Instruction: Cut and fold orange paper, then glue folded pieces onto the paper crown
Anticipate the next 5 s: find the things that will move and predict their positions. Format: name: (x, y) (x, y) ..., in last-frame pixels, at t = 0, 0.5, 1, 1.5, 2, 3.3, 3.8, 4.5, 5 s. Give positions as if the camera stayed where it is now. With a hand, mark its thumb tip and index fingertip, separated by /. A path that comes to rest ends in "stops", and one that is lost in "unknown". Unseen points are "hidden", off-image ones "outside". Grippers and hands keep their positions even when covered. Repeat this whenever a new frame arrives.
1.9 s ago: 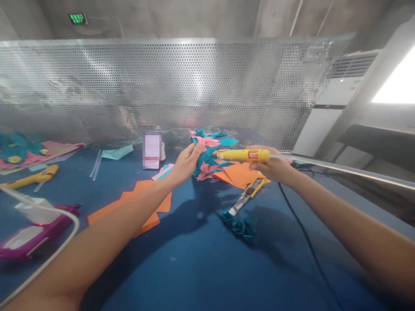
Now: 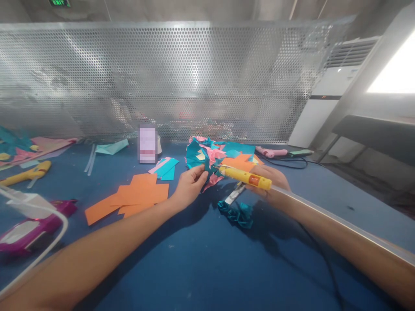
teal and pink paper crown: (205, 160) (204, 160) (204, 159) (204, 159) (202, 157) (201, 155) (200, 155) stops
yellow hot glue gun: (248, 179) (246, 178) (246, 177) (246, 177) (252, 164) (251, 173) stops
small folded teal paper piece: (222, 206) (222, 206) (222, 206) (222, 206) (222, 206) (222, 206) (220, 205) (218, 197) (207, 159)
long clear glue stick: (340, 220) (338, 217) (337, 229) (338, 212) (344, 174) (292, 176) stops
left hand: (210, 173)/(211, 175) (208, 172)/(208, 176) (208, 172)/(209, 175) (208, 172)/(210, 173) (203, 166)/(203, 168) (201, 165)/(202, 166) (202, 165)/(203, 166) (202, 166)/(203, 165) (202, 166)/(204, 163)
right hand: (244, 185)/(250, 183) (243, 186)/(250, 184) (245, 186)/(244, 178) (244, 183)/(249, 182) (256, 169)/(248, 175) (224, 206)/(225, 203) (232, 205)/(225, 209) (226, 196)/(224, 200) (212, 162)/(211, 164)

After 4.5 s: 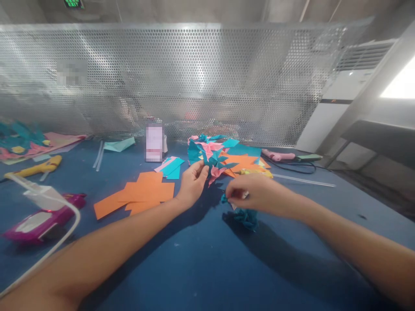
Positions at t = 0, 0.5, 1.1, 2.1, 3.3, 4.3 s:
small folded teal paper piece: (225, 198) (215, 159) (212, 161) (212, 162) (214, 159) (216, 159)
left hand: (211, 166)/(211, 166) (211, 167)/(212, 163) (211, 167)/(214, 164) (218, 168)/(206, 175) (219, 164)/(213, 169) (219, 163)/(216, 170)
right hand: (234, 197)/(232, 201) (221, 163)/(220, 164) (220, 165)/(218, 167) (220, 168)/(215, 171) (222, 162)/(219, 163) (222, 162)/(221, 164)

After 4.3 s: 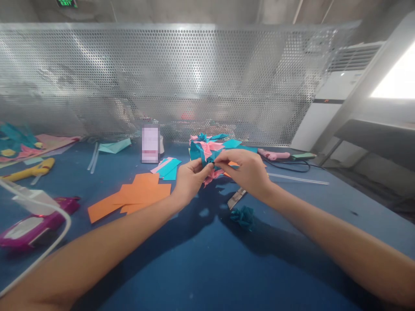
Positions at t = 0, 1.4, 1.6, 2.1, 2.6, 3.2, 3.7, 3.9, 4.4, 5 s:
teal and pink paper crown: (207, 155) (208, 154) (208, 154) (208, 155) (210, 156) (204, 151) (203, 153) (202, 160) (199, 157) (204, 158)
yellow hot glue gun: (271, 194) (271, 194) (271, 194) (271, 194) (271, 194) (271, 194) (271, 194) (271, 194) (271, 194) (265, 157)
long clear glue stick: (299, 179) (299, 179) (299, 179) (299, 179) (299, 179) (299, 179) (299, 179) (299, 179) (315, 162) (338, 138)
left hand: (214, 164)/(212, 171) (215, 166)/(218, 161) (216, 167)/(220, 162) (216, 170)/(218, 170) (218, 172)/(220, 170) (198, 143)/(196, 139) (192, 135)/(192, 136) (204, 154)/(197, 136) (202, 155)/(188, 133) (206, 158)/(203, 149)
right hand: (217, 163)/(216, 165) (223, 157)/(222, 162) (223, 158)/(222, 165) (221, 163)/(220, 167) (226, 162)/(222, 169) (232, 158)/(231, 149) (218, 163)/(222, 151) (218, 163)/(220, 152) unknown

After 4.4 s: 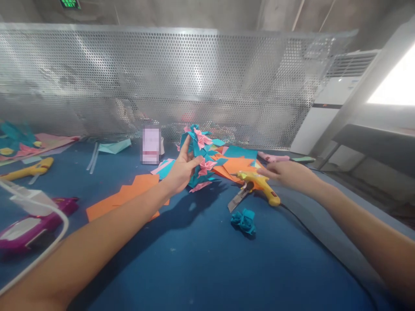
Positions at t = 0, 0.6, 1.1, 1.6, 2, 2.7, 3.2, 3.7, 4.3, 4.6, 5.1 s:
yellow hot glue gun: (261, 184) (269, 160) (259, 159) (253, 164) (249, 166) (250, 163) (251, 164) (250, 163) (248, 164) (250, 162) (252, 162)
long clear glue stick: (319, 166) (341, 142) (358, 168) (351, 181) (349, 184) (346, 180) (348, 182) (346, 182) (346, 183) (347, 188) (348, 183)
left hand: (204, 156)/(190, 134) (208, 160)/(204, 150) (216, 167)/(210, 157) (221, 170)/(216, 157) (221, 169)/(214, 155) (217, 168)/(210, 154) (219, 168)/(214, 157) (218, 168)/(212, 155) stops

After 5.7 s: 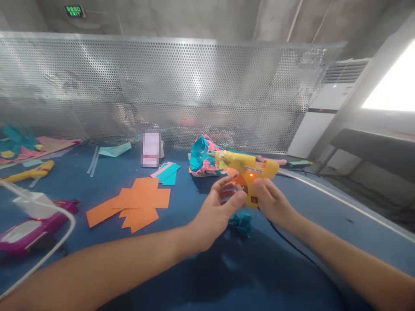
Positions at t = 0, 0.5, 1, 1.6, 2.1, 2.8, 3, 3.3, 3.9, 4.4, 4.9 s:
teal and pink paper crown: (206, 157) (208, 151) (208, 149) (210, 164) (209, 162) stops
yellow hot glue gun: (250, 170) (268, 156) (263, 158) (247, 168) (248, 169) (242, 173) (243, 172) (240, 172) (240, 166) (220, 162) (220, 164)
long clear glue stick: (340, 198) (354, 195) (352, 194) (343, 204) (346, 209) (338, 222) (334, 220) (313, 212) (288, 201) (265, 173) (270, 179)
left hand: (248, 192)/(235, 179) (199, 161)/(192, 152) (210, 139)/(200, 135) (209, 181)/(211, 161) unknown
right hand: (253, 176)/(243, 195) (272, 160)/(256, 170) (267, 162)/(255, 181) (251, 173)/(248, 188) (249, 174)/(246, 191) (245, 178)/(227, 176) (245, 174)/(228, 170) (234, 182)/(227, 184) (231, 188)/(228, 180) (264, 178)/(273, 187) (255, 175)/(262, 188)

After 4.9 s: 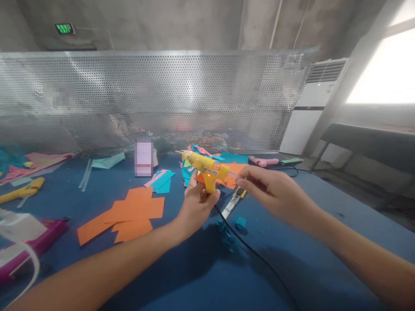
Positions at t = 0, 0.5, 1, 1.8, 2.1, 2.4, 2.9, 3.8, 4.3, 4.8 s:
yellow hot glue gun: (208, 169) (205, 173) (208, 175) (231, 152) (229, 154) (227, 156) (227, 157) (224, 155) stops
long clear glue stick: (253, 182) (284, 201) (281, 201) (313, 171) (305, 171) (294, 173) (278, 167) (271, 162) (268, 159) (306, 177)
left hand: (217, 191)/(218, 187) (221, 188)/(213, 206) (223, 192)/(216, 210) (246, 163)/(240, 176) (245, 166)/(239, 179) (243, 167)/(238, 182) (243, 169)/(238, 184) (240, 166)/(234, 178) (237, 164)/(233, 174) (242, 165)/(239, 174)
right hand: (238, 179)/(247, 191) (243, 186)/(238, 185) (242, 189)/(242, 192) (255, 151)/(256, 158) (250, 153)/(260, 164) (248, 155)/(258, 166) (245, 156)/(259, 169) (239, 152)/(252, 166) (238, 151)/(246, 164) (230, 170)/(244, 178)

